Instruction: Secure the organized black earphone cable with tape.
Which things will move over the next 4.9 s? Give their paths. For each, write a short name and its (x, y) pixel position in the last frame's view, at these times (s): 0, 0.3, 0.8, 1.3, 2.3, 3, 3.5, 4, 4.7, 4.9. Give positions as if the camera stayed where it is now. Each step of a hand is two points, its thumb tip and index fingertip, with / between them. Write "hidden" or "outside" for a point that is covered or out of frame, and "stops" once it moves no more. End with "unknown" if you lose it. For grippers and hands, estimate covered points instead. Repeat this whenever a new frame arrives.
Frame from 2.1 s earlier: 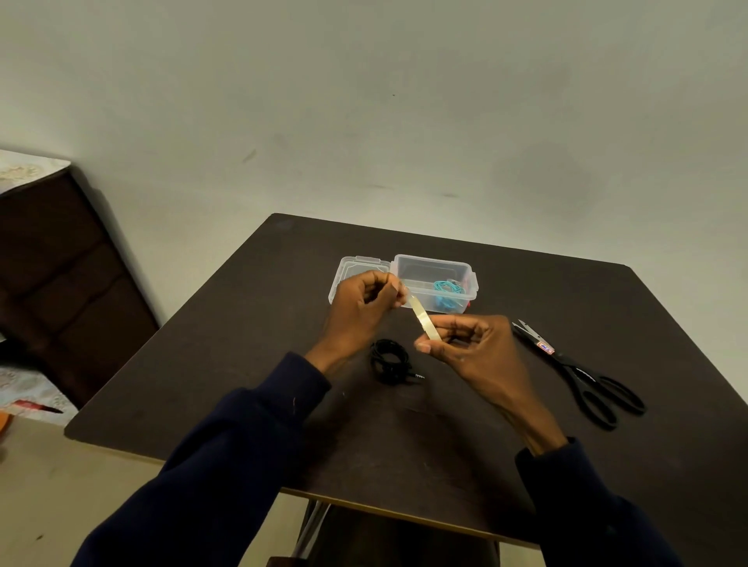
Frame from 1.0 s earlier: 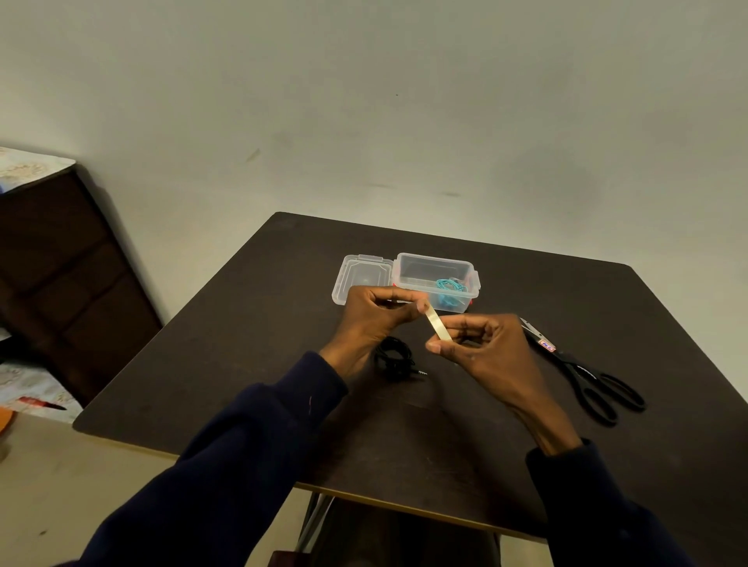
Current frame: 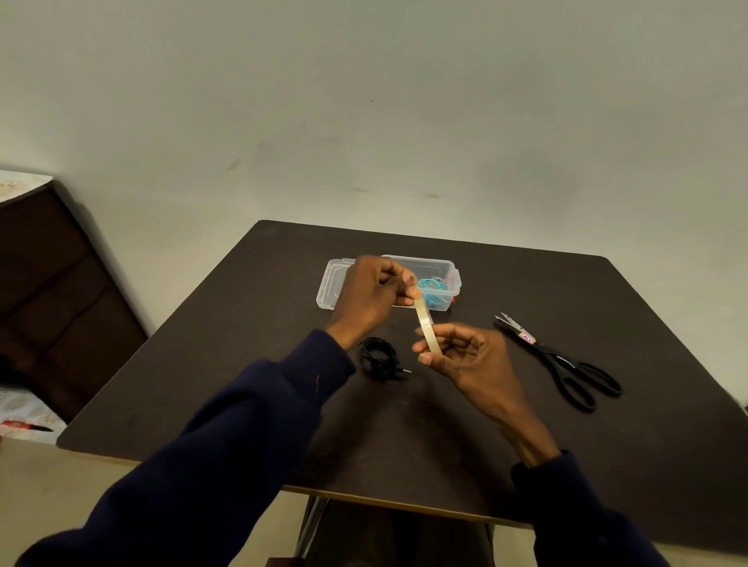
roll of clear tape: (429, 331) (417, 327) (422, 331) (417, 331) (413, 326) (419, 329) (413, 329) (409, 315) stops
black-handled scissors: (554, 360) (554, 360) (536, 355) (529, 355) (477, 340) (485, 328) (491, 323) (489, 326) (470, 315) (466, 313)
left hand: (409, 278)/(413, 284) (421, 287)/(421, 281) (422, 290)/(422, 283) (417, 279)/(415, 280) (418, 288)/(416, 279) (425, 296)/(421, 293) (416, 283)/(414, 284) (417, 276)/(413, 277) stops
right hand: (421, 359)/(422, 333) (453, 358)/(457, 323) (537, 370)/(548, 356) (516, 363)/(538, 351) (475, 349)/(467, 338) (485, 354)/(477, 327) (502, 345)/(484, 320) (499, 366)/(497, 317) (473, 343)/(474, 297) (470, 338)/(471, 295)

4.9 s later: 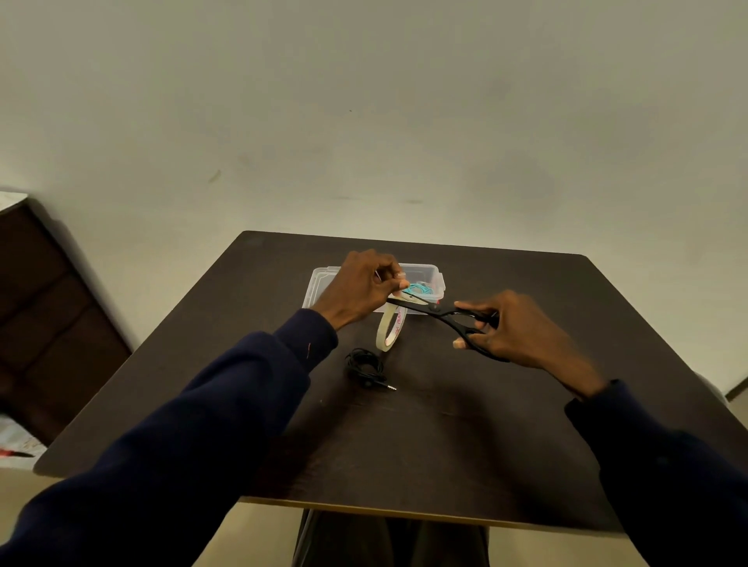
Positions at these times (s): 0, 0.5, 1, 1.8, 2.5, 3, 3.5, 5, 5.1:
roll of clear tape: (392, 325) (389, 327) (390, 329) (415, 331) (439, 339) (440, 342) (503, 329) (505, 339) (505, 339)
black-handled scissors: (448, 317) (445, 314) (445, 318) (486, 352) (518, 355) (538, 373) stops
small piece of clear tape: hidden hidden (371, 271) (408, 345) (432, 363) (419, 351) (411, 336) (384, 342) (382, 339)
left hand: (404, 282)/(398, 279) (401, 273)/(397, 280) (371, 265)/(369, 272) (411, 343)/(414, 343) (433, 363)/(437, 357) (422, 353)/(424, 348) (406, 329)/(405, 327) (378, 340)/(384, 343) (377, 336)/(382, 339)
right hand: (454, 342)/(453, 299) (456, 336)/(453, 299) (458, 341)/(452, 307) (507, 374)/(502, 346) (528, 361)/(528, 348) (453, 359)/(449, 344) (505, 353)/(505, 336) (404, 344)/(395, 337) (402, 342)/(392, 335)

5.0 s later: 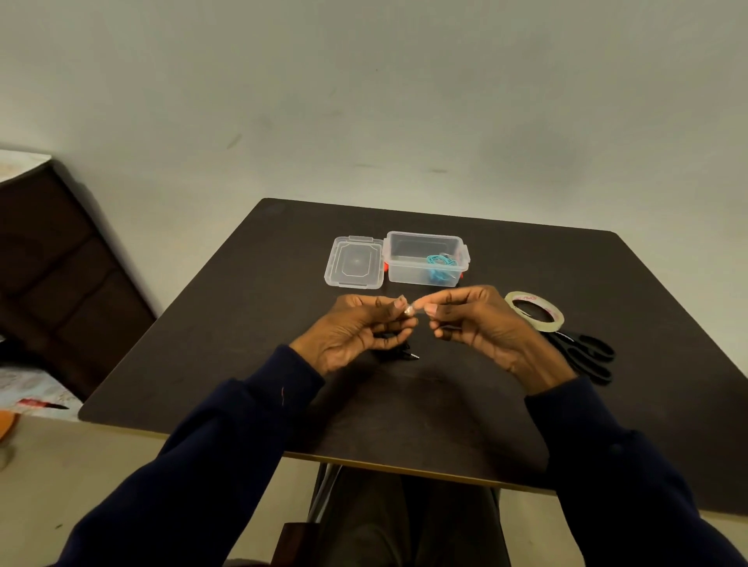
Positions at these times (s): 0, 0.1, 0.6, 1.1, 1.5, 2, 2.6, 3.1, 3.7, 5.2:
coiled black earphone cable: (394, 350) (394, 350) (394, 350) (394, 350) (389, 336) (391, 323) (402, 311) (406, 312) (408, 304) (426, 312)
small piece of clear tape: (410, 310) (409, 306) (399, 302) (398, 311) (402, 314) (412, 321) (410, 306) (410, 304) (412, 294) (432, 279)
left hand: (404, 307)/(410, 311) (405, 303)/(408, 306) (394, 299)/(393, 303) (367, 298)/(362, 314) (396, 318)/(371, 340) (391, 314)/(386, 318) (400, 308)/(399, 303) (404, 305)/(400, 299) (407, 307)/(399, 292) (419, 295)/(425, 284)
right hand: (430, 313)/(421, 305) (428, 310)/(418, 303) (422, 311)/(407, 299) (423, 315)/(409, 310) (427, 320)/(416, 317) (436, 326)/(428, 321) (426, 320)/(425, 312) (410, 308)/(410, 303) (414, 304)/(408, 294) (434, 269)/(435, 268)

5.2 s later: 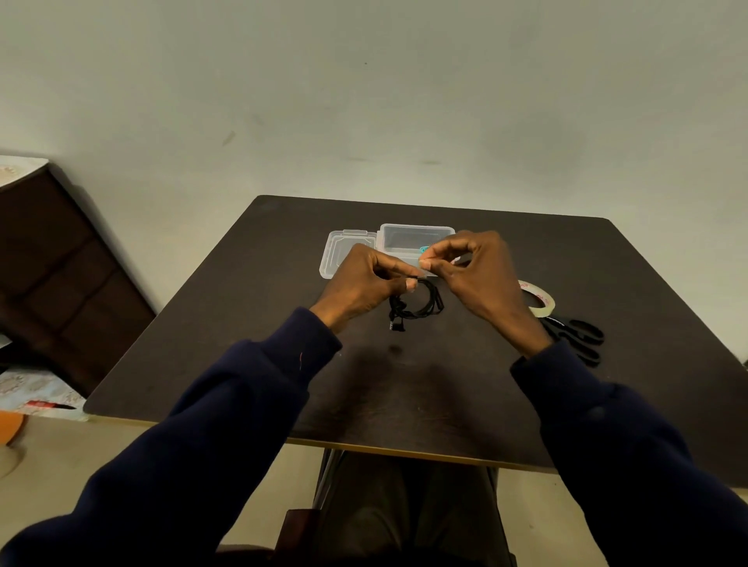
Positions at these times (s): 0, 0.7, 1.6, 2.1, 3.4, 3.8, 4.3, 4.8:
coiled black earphone cable: (415, 298) (408, 292) (407, 284) (406, 285) (401, 281) (396, 263) (391, 243) (385, 248)
small piece of clear tape: (422, 268) (417, 273) (410, 269) (405, 264) (397, 261) (389, 243) (378, 224) (370, 231)
left hand: (410, 284)/(416, 273) (408, 273)/(414, 261) (402, 268)/(404, 258) (395, 271)/(398, 269) (388, 267)/(389, 262) (384, 252)/(383, 247) (375, 240)/(379, 231) (370, 247)/(372, 239)
right hand: (423, 258)/(425, 256) (420, 280)/(416, 268) (412, 272)/(408, 278) (399, 287)/(408, 250) (402, 293)/(398, 279) (409, 291)/(404, 258) (403, 287)/(392, 279) (412, 290)/(407, 280)

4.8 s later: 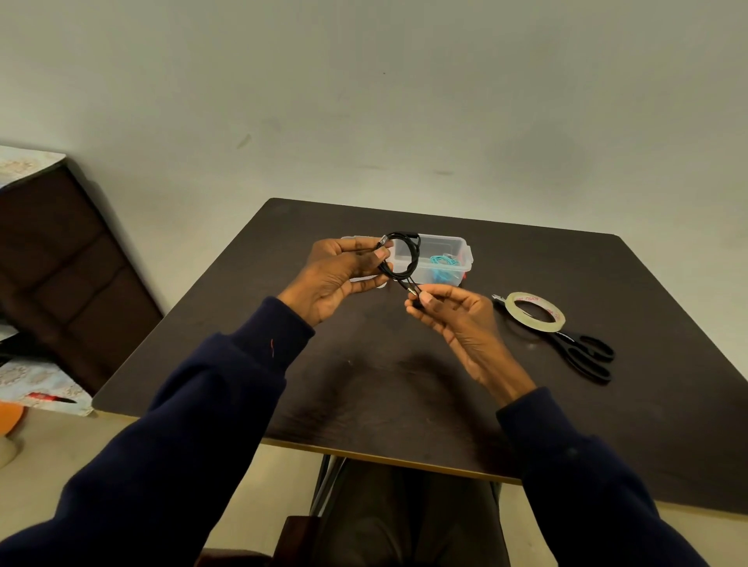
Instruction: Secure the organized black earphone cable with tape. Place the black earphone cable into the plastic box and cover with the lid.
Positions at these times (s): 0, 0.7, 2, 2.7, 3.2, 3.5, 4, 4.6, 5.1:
coiled black earphone cable: (399, 257) (402, 275) (415, 272) (418, 252) (421, 250) (417, 247) (421, 245) (414, 235) (402, 231)
small piece of clear tape: (385, 240) hidden (406, 245) (403, 230) (406, 232) (405, 226) (408, 223) (403, 217) (399, 213)
left hand: (385, 256)/(387, 247) (394, 272)/(392, 261) (401, 258)/(402, 249) (402, 246)/(403, 237) (405, 250)/(406, 239) (399, 241)/(399, 233) (405, 240)/(402, 229) (400, 228)/(400, 216) (390, 222)/(390, 213)
right hand: (424, 300)/(419, 289) (413, 282)/(420, 259) (417, 307)/(414, 272) (443, 285)/(445, 231) (423, 281)/(419, 261) (430, 286)/(426, 268) (428, 287)/(429, 265) (442, 242)/(439, 218) (404, 217)/(403, 206)

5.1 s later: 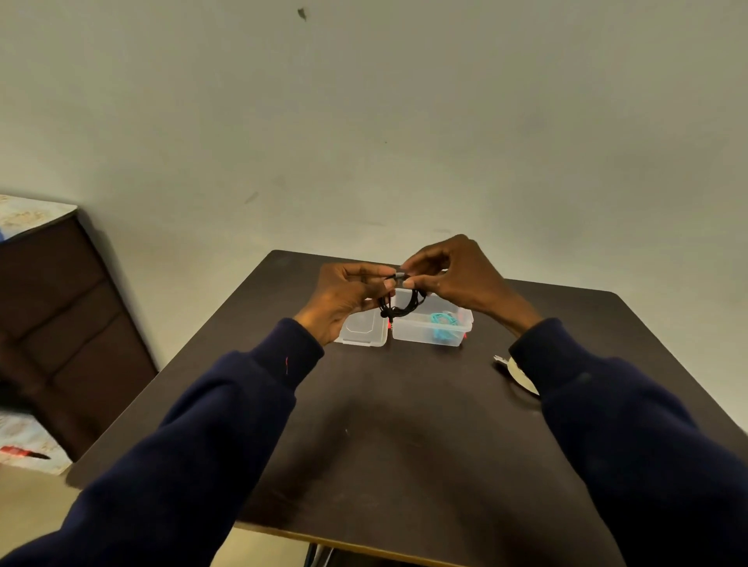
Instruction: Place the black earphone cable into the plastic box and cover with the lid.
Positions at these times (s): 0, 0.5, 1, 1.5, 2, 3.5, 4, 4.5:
coiled black earphone cable: (402, 296) (425, 278) (413, 302) (409, 369) stops
clear plastic box: (431, 318) (431, 318) (428, 312) (428, 314) (434, 342) (427, 384) stops
clear plastic lid: (363, 326) (363, 326) (363, 326) (363, 326) (363, 326) (428, 328) (427, 359) (426, 360)
left hand: (390, 285)/(390, 275) (365, 294)/(364, 290) (393, 305)/(388, 301) (390, 309)/(389, 306) (388, 337)/(384, 329) (374, 327)/(379, 324) (386, 342)/(390, 340) (387, 352)/(388, 347)
right hand: (404, 280)/(404, 269) (436, 271)/(438, 266) (420, 299)/(420, 296) (439, 286)/(441, 277) (468, 339)/(472, 328) (478, 329)/(477, 324) (473, 363)/(474, 370) (473, 366)/(473, 367)

